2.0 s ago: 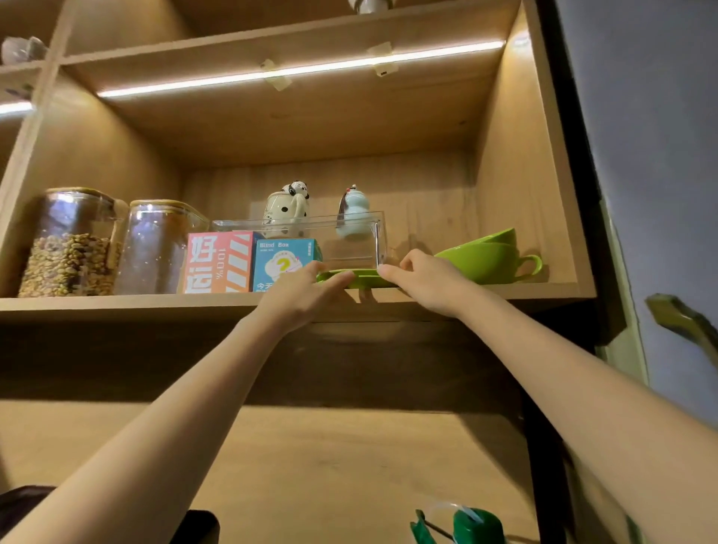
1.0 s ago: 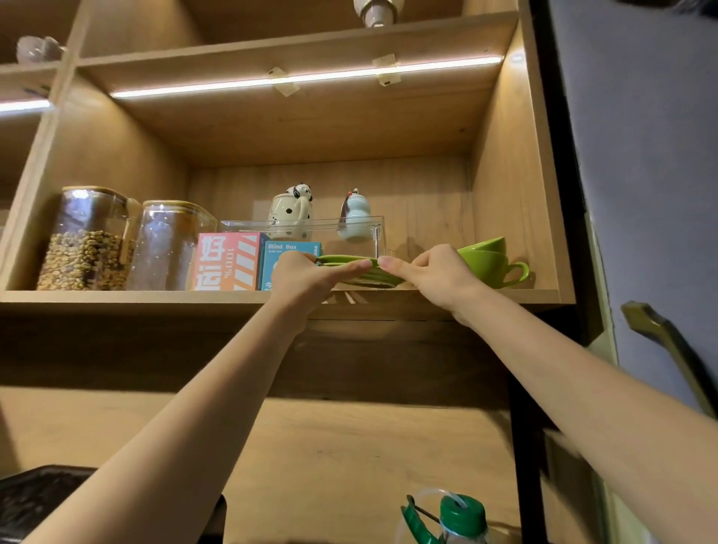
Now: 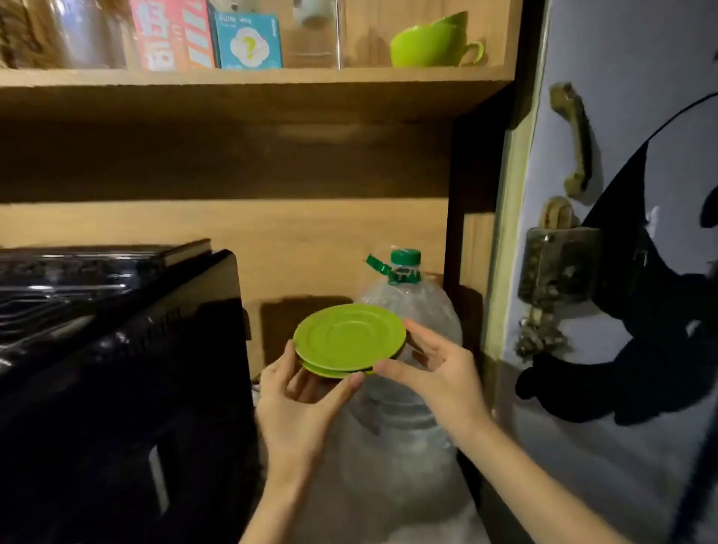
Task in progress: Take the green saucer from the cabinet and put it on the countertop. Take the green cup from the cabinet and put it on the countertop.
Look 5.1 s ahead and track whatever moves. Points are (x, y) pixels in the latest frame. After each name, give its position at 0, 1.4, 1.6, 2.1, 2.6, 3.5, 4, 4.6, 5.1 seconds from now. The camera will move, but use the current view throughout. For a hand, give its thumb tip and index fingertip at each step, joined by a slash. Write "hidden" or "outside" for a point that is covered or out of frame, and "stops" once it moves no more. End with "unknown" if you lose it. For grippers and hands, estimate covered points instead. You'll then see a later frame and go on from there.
green saucer: (349, 335) outside outside outside stops
green saucer: (340, 368) outside outside hidden hidden hidden hidden hidden hidden
green cup: (440, 24) (440, 24) (440, 24) (440, 24) (440, 24) (440, 24) (448, 14) (447, 13) outside
green cup: (429, 48) (429, 48) (429, 48) (429, 48) (429, 48) (429, 48) (433, 44) (433, 43) (431, 21)
left hand: (363, 384)/(306, 330) outside outside outside (383, 380)/(334, 346) (440, 65)/(399, 26) (425, 37)/(382, 33) (436, 21)/(405, 50) outside/(405, 28)
right hand: (374, 373)/(391, 323) outside outside outside (400, 382)/(406, 350) (471, 64)/(488, 25) (450, 26)/outside (439, 31)/(458, 8) (451, 5)/outside

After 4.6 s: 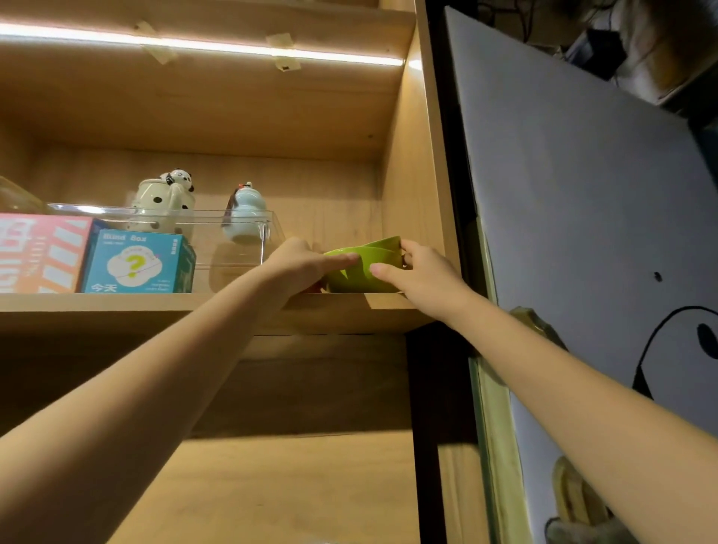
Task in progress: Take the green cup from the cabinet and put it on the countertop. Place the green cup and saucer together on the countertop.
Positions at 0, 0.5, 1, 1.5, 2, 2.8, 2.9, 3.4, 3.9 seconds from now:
green cup: (375, 245) (362, 217) (342, 270) outside hidden hidden hidden hidden hidden
green cup: (362, 271) (348, 255) (341, 329) outside hidden hidden hidden hidden hidden
left hand: (361, 252)/(331, 276) (359, 222)/(318, 260) (364, 291)/(306, 337) outside unknown
right hand: (366, 261)/(388, 240) (370, 241)/(380, 216) (380, 317)/(390, 263) outside unknown

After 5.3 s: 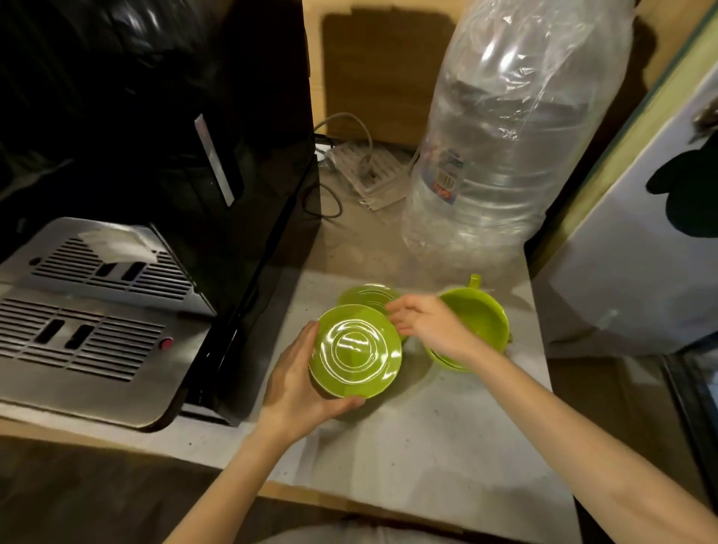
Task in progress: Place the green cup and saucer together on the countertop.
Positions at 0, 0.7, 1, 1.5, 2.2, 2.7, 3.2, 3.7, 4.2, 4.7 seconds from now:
green saucer: (356, 351) (359, 398) (357, 408) stops
green cup: (471, 321) (471, 321) (471, 321) (471, 321) (469, 327) (468, 329) (425, 290) (379, 300) stops
left hand: (368, 403)/(323, 318) (363, 454)/(334, 359) (374, 455)/(348, 342) (472, 386)/(432, 283) (466, 377)/(437, 287) (472, 382)/(437, 289) (433, 334)/(397, 254) (390, 336)/(362, 272) (387, 336)/(356, 280) (444, 347)/(401, 265)
right hand: (399, 315)/(386, 311) (405, 375)/(390, 368) (413, 364)/(399, 349) (470, 373)/(511, 295) (466, 373)/(498, 295) (470, 372)/(498, 297) (436, 334)/(450, 259) (390, 338)/(397, 277) (388, 335)/(394, 277) (432, 334)/(449, 274)

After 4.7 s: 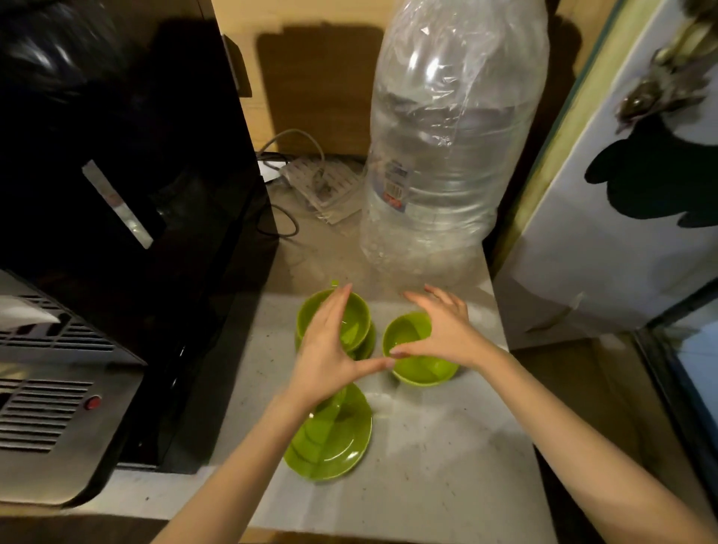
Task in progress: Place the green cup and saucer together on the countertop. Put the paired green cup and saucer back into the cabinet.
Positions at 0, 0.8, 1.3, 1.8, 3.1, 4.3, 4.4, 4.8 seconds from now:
green saucer: (329, 432) (329, 432) (329, 432) (329, 432) (329, 432) (327, 448) (327, 448) (354, 442)
green cup: (422, 349) (423, 350) (395, 358) (328, 421) (320, 418) (322, 411) (322, 410) (352, 400)
left hand: (397, 364)/(351, 283) (425, 396)/(396, 306) (401, 417)/(361, 306) (333, 494)/(296, 369) (325, 485)/(291, 373) (280, 434)/(282, 441) (283, 434)/(284, 441) (308, 422)/(309, 427)
right hand: (389, 349)/(404, 285) (432, 393)/(440, 320) (411, 413)/(418, 318) (346, 483)/(350, 371) (333, 468)/(345, 370) (360, 422)/(366, 426) (362, 423)/(366, 425) (395, 419)/(398, 416)

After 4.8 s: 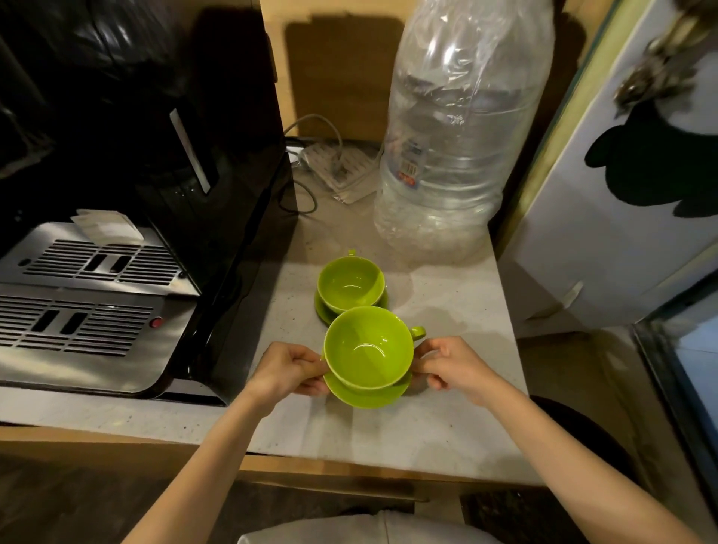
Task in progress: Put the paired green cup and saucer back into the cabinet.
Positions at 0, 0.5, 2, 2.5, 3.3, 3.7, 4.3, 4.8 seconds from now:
green saucer: (368, 390) (439, 256) hidden hidden hidden hidden hidden hidden
green cup: (369, 348) (456, 201) hidden hidden hidden hidden hidden hidden
left hand: (329, 365)/(330, 369) (393, 228)/(391, 234) unknown
right hand: (407, 365)/(410, 363) (491, 241)/(489, 248) unknown

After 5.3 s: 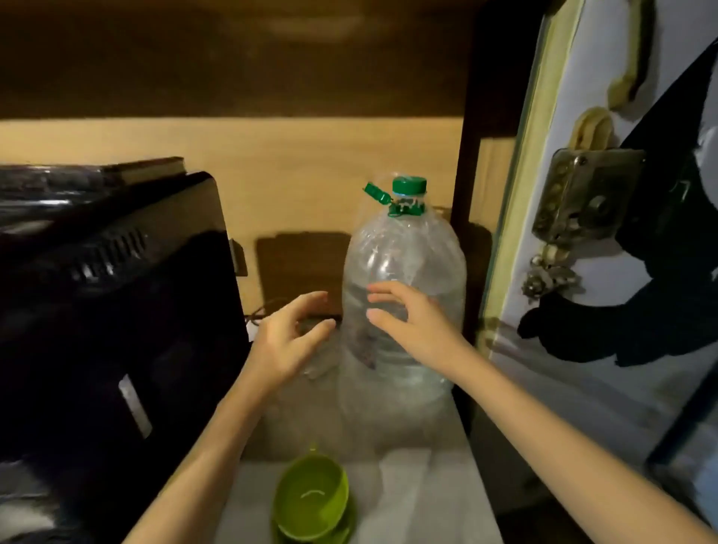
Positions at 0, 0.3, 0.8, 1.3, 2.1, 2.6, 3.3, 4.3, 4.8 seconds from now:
green saucer: (315, 532) (315, 532) (315, 532) (312, 539) (318, 532) (345, 429) (341, 70) outside outside
green cup: (311, 497) (311, 497) (311, 497) (309, 494) (317, 486) (347, 382) (341, 39) outside outside
left hand: (337, 317)/(330, 287) (316, 449)/(295, 403) outside/(259, 494) outside/(278, 489) outside/(297, 482) (350, 467)/(322, 373) (356, 115)/(335, 83) outside outside
right hand: (367, 308)/(363, 283) (347, 437)/(353, 403) outside/(349, 465) outside/(338, 462) outside/(337, 468) (353, 456)/(369, 371) (367, 122)/(382, 77) outside outside

